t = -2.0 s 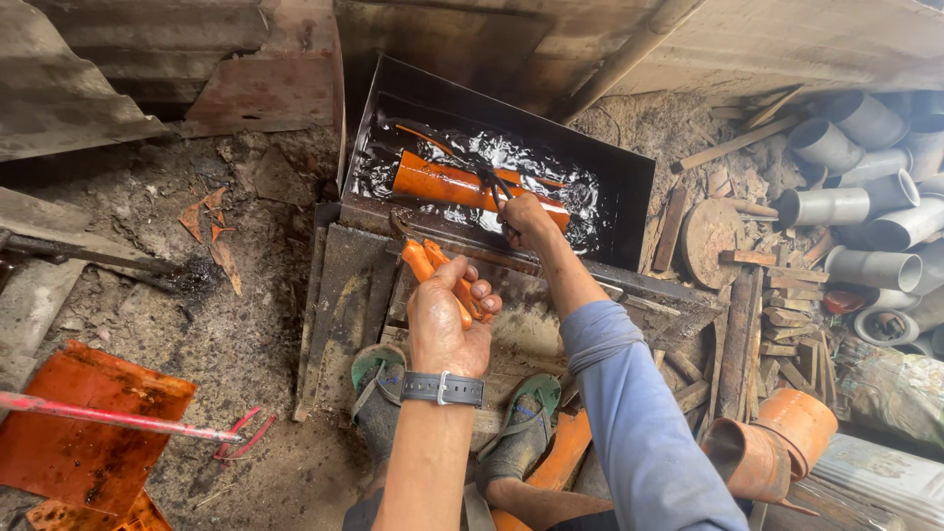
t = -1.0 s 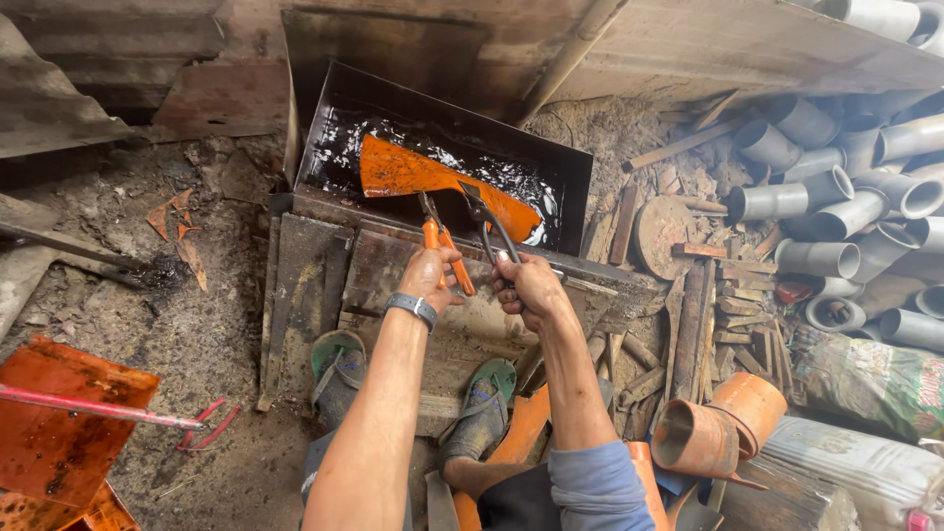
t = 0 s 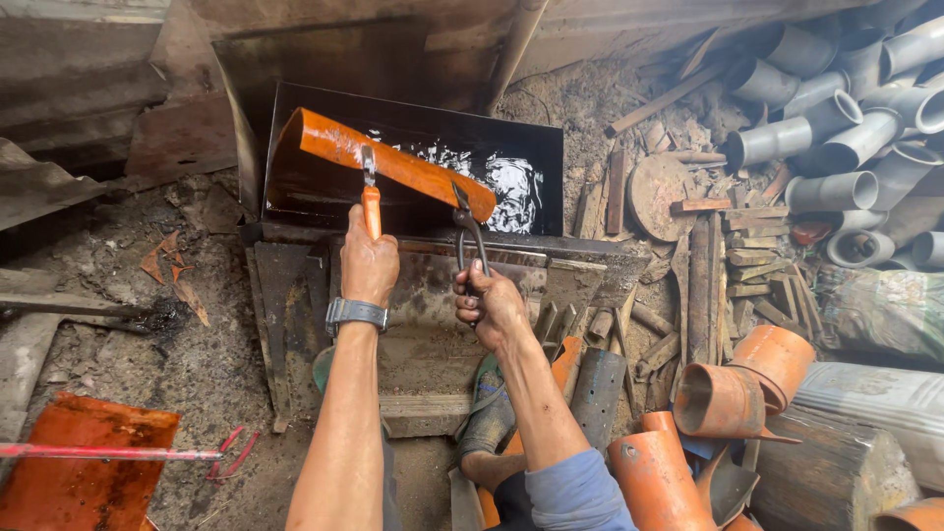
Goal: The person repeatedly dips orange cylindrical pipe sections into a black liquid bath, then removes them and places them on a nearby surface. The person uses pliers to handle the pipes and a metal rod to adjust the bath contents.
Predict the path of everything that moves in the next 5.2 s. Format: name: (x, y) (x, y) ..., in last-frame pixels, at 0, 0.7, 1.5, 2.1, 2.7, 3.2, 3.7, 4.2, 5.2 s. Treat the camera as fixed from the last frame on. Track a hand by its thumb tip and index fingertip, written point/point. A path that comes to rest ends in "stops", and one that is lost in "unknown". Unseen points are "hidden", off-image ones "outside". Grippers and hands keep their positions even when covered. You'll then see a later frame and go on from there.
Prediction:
orange split pipe section: (381, 165) (352, 132) (333, 137) (318, 141) (314, 131) (307, 127) (315, 129) (317, 130) outside
orange-handled pliers: (370, 199) (367, 173) (362, 178) (355, 175) (355, 170) (350, 170) (353, 165) (358, 172) outside
black metal tongs: (468, 232) (460, 213) (452, 213) (447, 211) (447, 203) (444, 202) (447, 199) (448, 208) (257, 468)
left hand: (383, 242)/(367, 209) (387, 222)/(360, 183) (382, 227)/(346, 182) (379, 230)/(341, 186) (381, 230)/(336, 181) (379, 229)/(342, 183) (381, 225)/(338, 180) (381, 227)/(337, 180) outside
right hand: (478, 262)/(465, 278) (471, 247)/(456, 264) (465, 248)/(453, 270) (465, 247)/(450, 272) (466, 245)/(451, 271) (465, 246)/(450, 272) (464, 245)/(451, 271) (463, 247)/(451, 272) (295, 481)/(313, 507)

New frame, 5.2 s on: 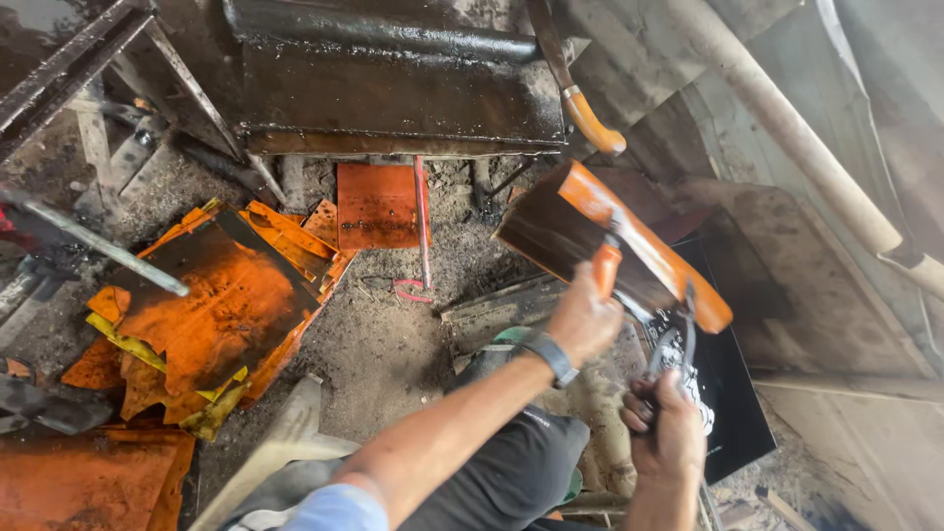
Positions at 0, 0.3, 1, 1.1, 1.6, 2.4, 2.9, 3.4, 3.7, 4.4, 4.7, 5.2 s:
orange split pipe section: (608, 246) (434, 145) (382, 142) (385, 149) (401, 187) (397, 199) (398, 197) (400, 190) (392, 174) (400, 146) (419, 144) (418, 101)
orange-handled pliers: (608, 260) (424, 144) (361, 257) (367, 270) (382, 307) (384, 318) (383, 320) (375, 300) (364, 287) (372, 209) (387, 197) (385, 143)
black metal tongs: (679, 342) (544, 211) (465, 246) (469, 257) (469, 286) (468, 291) (466, 290) (471, 279) (472, 267) (461, 204) (476, 205) (461, 169)
left hand: (606, 296)/(595, 271) (452, 196)/(440, 174) (387, 290)/(373, 261) (393, 300)/(380, 273) (405, 333)/(393, 315) (405, 343)/(394, 325) (404, 347)/(391, 327) (396, 328)/(377, 303) (386, 314)/(369, 288) (387, 239)/(388, 239) (399, 217)/(396, 212) (400, 179)/(394, 170)
right hand: (674, 363)/(656, 377) (551, 238)/(537, 267) (465, 291)/(458, 309) (469, 298)/(464, 316) (470, 319)/(469, 338) (468, 321)/(469, 344) (467, 323)/(465, 344) (470, 317)/(470, 340) (467, 313)/(469, 332) (455, 240)/(454, 259) (467, 237)/(457, 250) (456, 208)/(444, 222)

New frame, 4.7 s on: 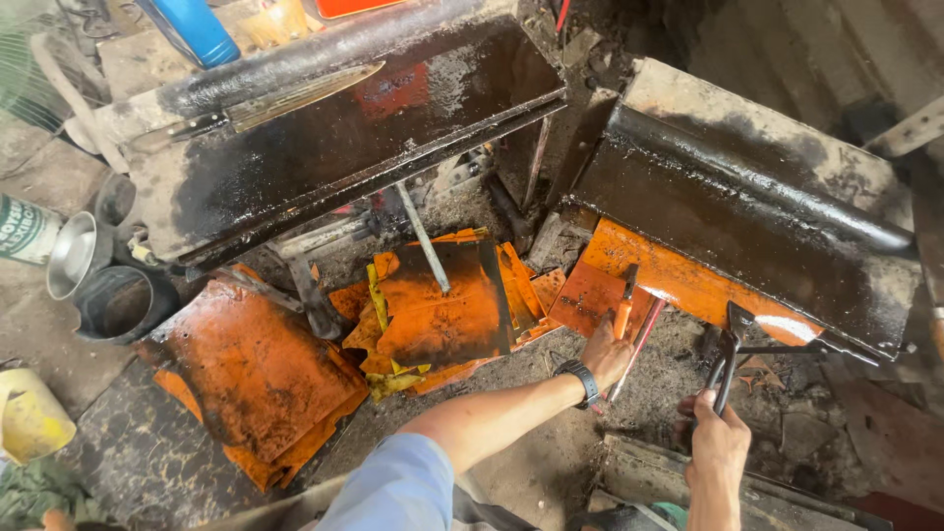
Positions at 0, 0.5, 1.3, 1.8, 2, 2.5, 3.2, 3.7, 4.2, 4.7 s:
orange split pipe section: (693, 285) (703, 249) (677, 230) (683, 244) (630, 245) hidden hidden (580, 229) stops
orange-handled pliers: (624, 310) (640, 264) (635, 256) (637, 271) (594, 276) (588, 275) (586, 275) (585, 273) (635, 343) (759, 429)
black metal tongs: (727, 358) (717, 318) (722, 300) (723, 316) (683, 311) (679, 308) (673, 305) (674, 305) (674, 343) (778, 391)
left hand: (629, 331)/(625, 325) (642, 299)/(636, 288) (639, 284)/(633, 271) (631, 294)/(621, 274) (599, 306)/(597, 295) (591, 304)/(584, 293) (592, 304)/(585, 288) (590, 304)/(586, 293) (629, 342)/(635, 365) (606, 356)/(602, 369)
right hand: (704, 384)/(687, 390) (696, 350)/(677, 357) (696, 333)/(680, 343) (694, 340)/(677, 350) (664, 336)/(648, 345) (662, 329)/(644, 344) (656, 328)/(640, 342) (654, 330)/(639, 344) (673, 370)/(646, 365) (755, 412)/(754, 413)

